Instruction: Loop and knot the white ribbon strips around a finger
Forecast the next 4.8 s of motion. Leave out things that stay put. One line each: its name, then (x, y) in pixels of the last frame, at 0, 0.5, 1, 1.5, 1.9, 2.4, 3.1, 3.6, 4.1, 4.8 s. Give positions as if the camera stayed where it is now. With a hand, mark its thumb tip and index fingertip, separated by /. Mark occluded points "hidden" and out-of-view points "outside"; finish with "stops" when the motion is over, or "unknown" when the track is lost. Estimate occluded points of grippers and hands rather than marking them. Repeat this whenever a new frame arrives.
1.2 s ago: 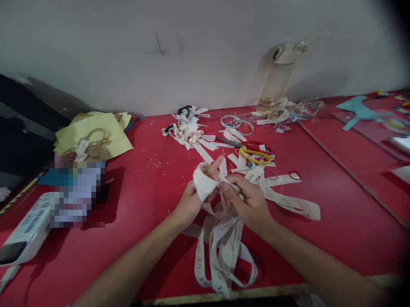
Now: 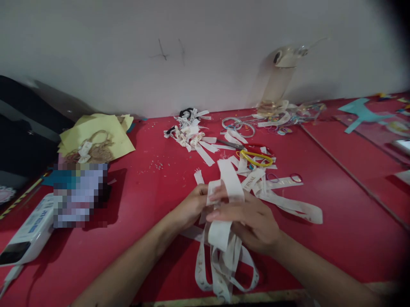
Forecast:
short white ribbon strip: (225, 194) (223, 217) (216, 208) (202, 193) (199, 191) (189, 188) (186, 182) (193, 186) (199, 188) (199, 182)
left hand: (224, 203)/(222, 204) (238, 221)/(235, 214) (239, 256)/(256, 228) (206, 173)/(217, 164) (209, 175)/(218, 161) (191, 168)/(200, 153) (191, 164)/(198, 151) (201, 168)/(209, 170) (210, 182)/(208, 196) (207, 182)/(212, 174)
right hand: (226, 220)/(211, 218) (227, 210)/(212, 211) (229, 178)/(222, 177) (217, 209)/(209, 211) (212, 216)/(199, 209) (209, 207)/(197, 198) (215, 207)/(197, 201) (208, 220)/(196, 211) (209, 227)/(195, 204) (213, 209)/(206, 197)

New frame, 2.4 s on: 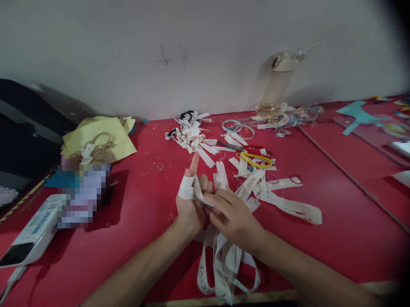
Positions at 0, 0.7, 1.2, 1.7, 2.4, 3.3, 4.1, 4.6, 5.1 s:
short white ribbon strip: (191, 188) (187, 183) (194, 187) (200, 189) (200, 183) (216, 189) (217, 193) stops
left hand: (192, 169)/(201, 155) (193, 166)/(200, 153) (203, 169)/(210, 171) (211, 182)/(209, 196) (208, 183)/(213, 175) (214, 199)/(224, 180) (216, 203)/(223, 206) (217, 200)/(215, 207) (213, 202)/(217, 206)
right hand: (210, 208)/(198, 199) (216, 207)/(198, 202) (210, 220)/(197, 211) (210, 228)/(196, 204) (215, 209)/(207, 198) (217, 201)/(214, 202) (221, 197)/(214, 196) (222, 195)/(218, 195) (225, 194)/(218, 192)

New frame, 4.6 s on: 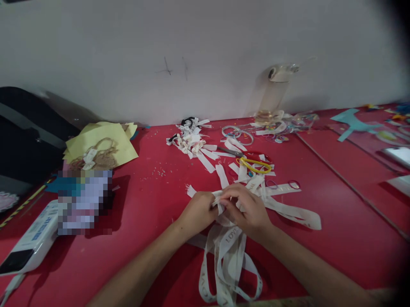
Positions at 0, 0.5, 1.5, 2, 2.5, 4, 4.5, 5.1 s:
short white ribbon strip: (218, 200) (220, 200) (218, 186) (216, 189) (218, 186) (212, 189) stops
left hand: (218, 206)/(216, 213) (215, 208)/(218, 211) (208, 199)/(216, 193) (209, 201)/(208, 205) (216, 197)/(222, 196) (216, 199)/(216, 201) (218, 197)/(227, 188) (214, 192)/(221, 178)
right hand: (223, 201)/(219, 200) (227, 200)/(220, 198) (222, 202)/(225, 207) (222, 207)/(224, 213) (224, 206)/(226, 209) (224, 201)/(222, 203) (221, 204)/(220, 208) (219, 204)/(216, 203)

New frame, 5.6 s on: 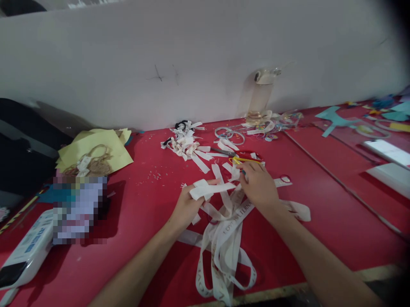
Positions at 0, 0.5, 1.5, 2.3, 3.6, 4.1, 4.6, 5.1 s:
short white ribbon strip: (205, 190) (206, 192) (205, 193) (203, 190) (193, 187) (186, 183) stops
left hand: (207, 195)/(218, 182) (206, 198)/(219, 184) (208, 198)/(219, 187) (204, 193)/(216, 184) (201, 189)/(207, 192) (195, 188)/(198, 184) stops
right hand: (242, 174)/(236, 167) (239, 176)/(234, 173) (229, 175)/(223, 172) (230, 169)/(226, 165) (221, 184)/(215, 183) (224, 182)/(221, 184) (220, 182)/(225, 183) (218, 182)/(227, 181)

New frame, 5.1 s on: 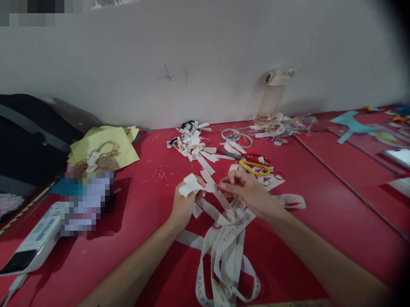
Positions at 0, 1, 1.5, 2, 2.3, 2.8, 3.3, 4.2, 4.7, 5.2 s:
short white ribbon strip: (191, 185) (197, 185) (208, 190) (211, 188) (209, 188) (208, 189) (209, 188) (206, 188) (208, 194) (206, 196)
small pink hair tie: (219, 187) (218, 180) (229, 180) (234, 176) (233, 177) (229, 180) (232, 179) (230, 182) (224, 192) (220, 195)
left hand: (200, 188)/(202, 187) (207, 186)/(214, 181) (223, 203)/(228, 198) (222, 199)/(215, 207) (219, 195)/(206, 204) (220, 194)/(211, 200) (219, 193)/(212, 201) (217, 189)/(216, 197) (224, 202)/(214, 210) (217, 194)/(215, 206)
right hand: (223, 185)/(233, 185) (227, 182)/(222, 178) (234, 177)/(229, 176) (242, 174)/(232, 173) (244, 173)/(239, 174) (238, 180)/(230, 183) (244, 177)/(236, 184) (243, 184)/(229, 189) (236, 190)/(225, 198) (229, 201)/(223, 212)

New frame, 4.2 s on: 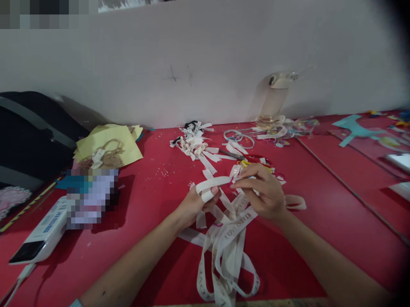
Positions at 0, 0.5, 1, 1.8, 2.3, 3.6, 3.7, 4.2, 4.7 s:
small pink hair tie: (232, 181) (226, 190) (223, 193) (229, 186) (215, 195) hidden hidden hidden hidden
left hand: (219, 187)/(218, 195) (226, 199)/(216, 208) (220, 192)/(217, 204) (202, 177)/(214, 183) (205, 176)/(216, 174) (213, 180)/(224, 178) stops
right hand: (245, 182)/(231, 187) (238, 188)/(227, 196) (231, 199)/(225, 209) (237, 188)/(229, 195) (227, 211)/(212, 213) (212, 206)/(206, 204) (211, 206)/(207, 204) (215, 198)/(208, 196) (215, 199)/(212, 201)

